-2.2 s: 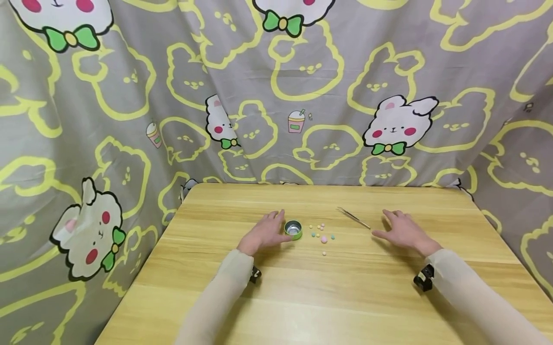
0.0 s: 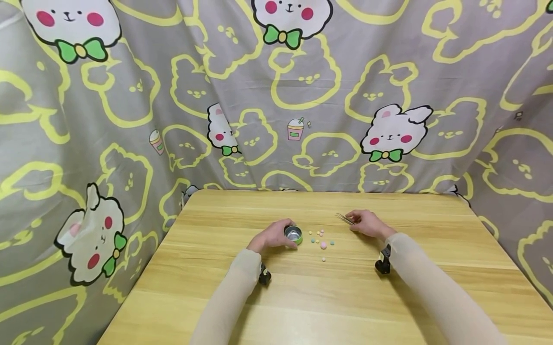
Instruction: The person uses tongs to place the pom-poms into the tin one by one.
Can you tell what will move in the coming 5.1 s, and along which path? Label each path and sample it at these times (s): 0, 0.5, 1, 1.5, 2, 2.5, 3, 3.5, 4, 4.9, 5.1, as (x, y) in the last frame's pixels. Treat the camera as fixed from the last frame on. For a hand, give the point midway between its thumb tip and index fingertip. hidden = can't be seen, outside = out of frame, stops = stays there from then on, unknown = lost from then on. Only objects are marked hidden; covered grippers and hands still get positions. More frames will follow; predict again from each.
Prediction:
metal tweezers: (348, 220) (348, 220) (354, 222) (355, 228) (350, 235) (346, 237) (345, 236) (345, 237) (344, 239) (344, 232) (341, 228)
small green pom-pom: (333, 242) (333, 242) (333, 242) (333, 242) (333, 242) (333, 242) (333, 242) (333, 242) (331, 243) (331, 236) (328, 232)
right hand: (350, 223) (351, 224) (357, 227) (359, 232) (353, 238) (351, 240) (349, 240) (349, 240) (348, 242) (349, 234) (346, 231)

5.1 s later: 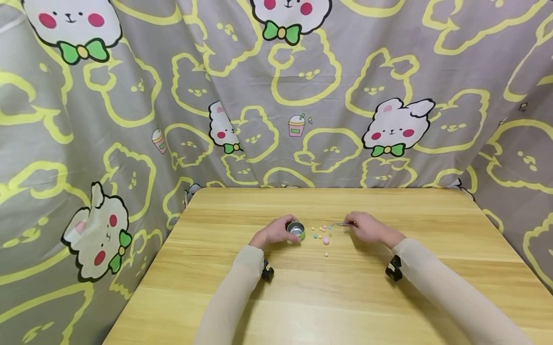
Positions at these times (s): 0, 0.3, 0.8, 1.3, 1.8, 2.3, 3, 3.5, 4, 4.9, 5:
metal tweezers: (343, 224) (338, 220) (324, 218) (315, 220) stops
small green pom-pom: (330, 228) (325, 224) (311, 222) (302, 224) (300, 228) (300, 230) (302, 228) (302, 228) (301, 229) hidden hidden
right hand: (348, 227) (342, 223) (328, 221) (319, 223) stops

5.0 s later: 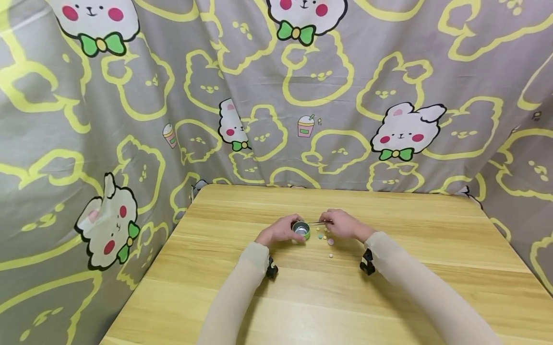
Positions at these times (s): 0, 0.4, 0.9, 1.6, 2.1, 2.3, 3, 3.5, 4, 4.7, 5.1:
metal tweezers: (319, 223) (331, 221) (341, 223) (343, 226) (342, 225) (342, 225) (342, 220) (331, 218) (322, 221) (317, 224) (317, 224)
small pink pom-pom: hidden (330, 228) (330, 228) (330, 228) (330, 227) (329, 227) (330, 223) (319, 221) (310, 224) (306, 228) hidden
right hand: (324, 225) (336, 225) (345, 226) (345, 229) (345, 228) (346, 228) (345, 223) (334, 221) (324, 224) (320, 227) (320, 227)

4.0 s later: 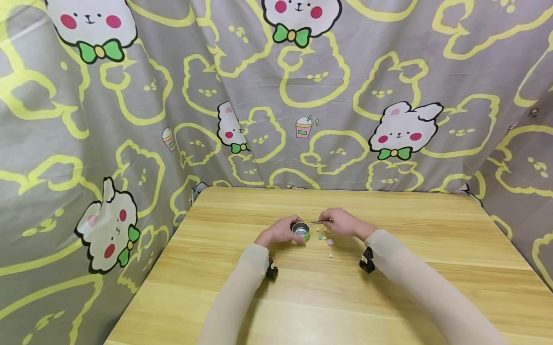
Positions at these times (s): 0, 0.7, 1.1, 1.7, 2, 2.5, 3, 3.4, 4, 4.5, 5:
metal tweezers: (321, 221) (316, 224) (316, 224) (323, 220) (328, 217) (339, 220) (343, 226) stops
right hand: (323, 224) (319, 227) (319, 227) (325, 223) (331, 220) (340, 222) (344, 229) stops

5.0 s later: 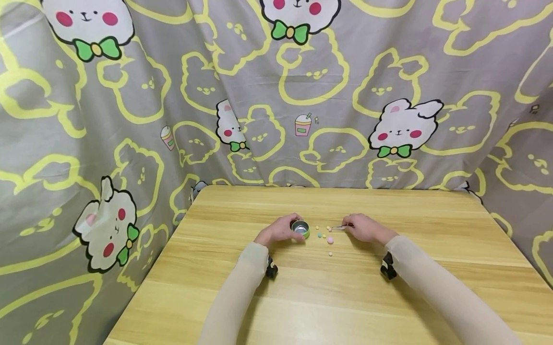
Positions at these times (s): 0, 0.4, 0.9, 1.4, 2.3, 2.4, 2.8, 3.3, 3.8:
metal tweezers: (342, 227) (344, 223) (343, 223) (341, 220) (333, 218) (333, 218) (328, 217) (322, 218) (319, 220)
small pale pink pom-pom: (330, 230) (331, 226) (330, 226) (329, 222) (321, 220) (320, 220) (315, 220) (310, 221) (307, 223)
right hand: (345, 230) (346, 227) (346, 226) (344, 223) (336, 220) (335, 220) (331, 220) (325, 221) (322, 223)

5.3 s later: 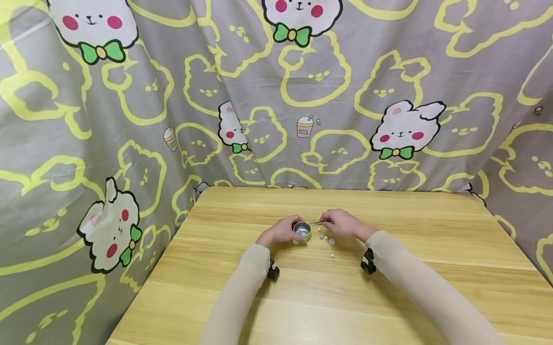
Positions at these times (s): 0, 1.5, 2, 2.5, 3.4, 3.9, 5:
metal tweezers: (320, 223) (344, 224) (342, 225) (342, 227) (342, 225) (339, 223) (328, 219)
small yellow pom-pom: (331, 229) (331, 229) (331, 229) (331, 229) (331, 228) (327, 226) (316, 223)
right hand: (323, 225) (344, 228) (343, 229) (344, 230) (344, 229) (341, 226) (330, 222)

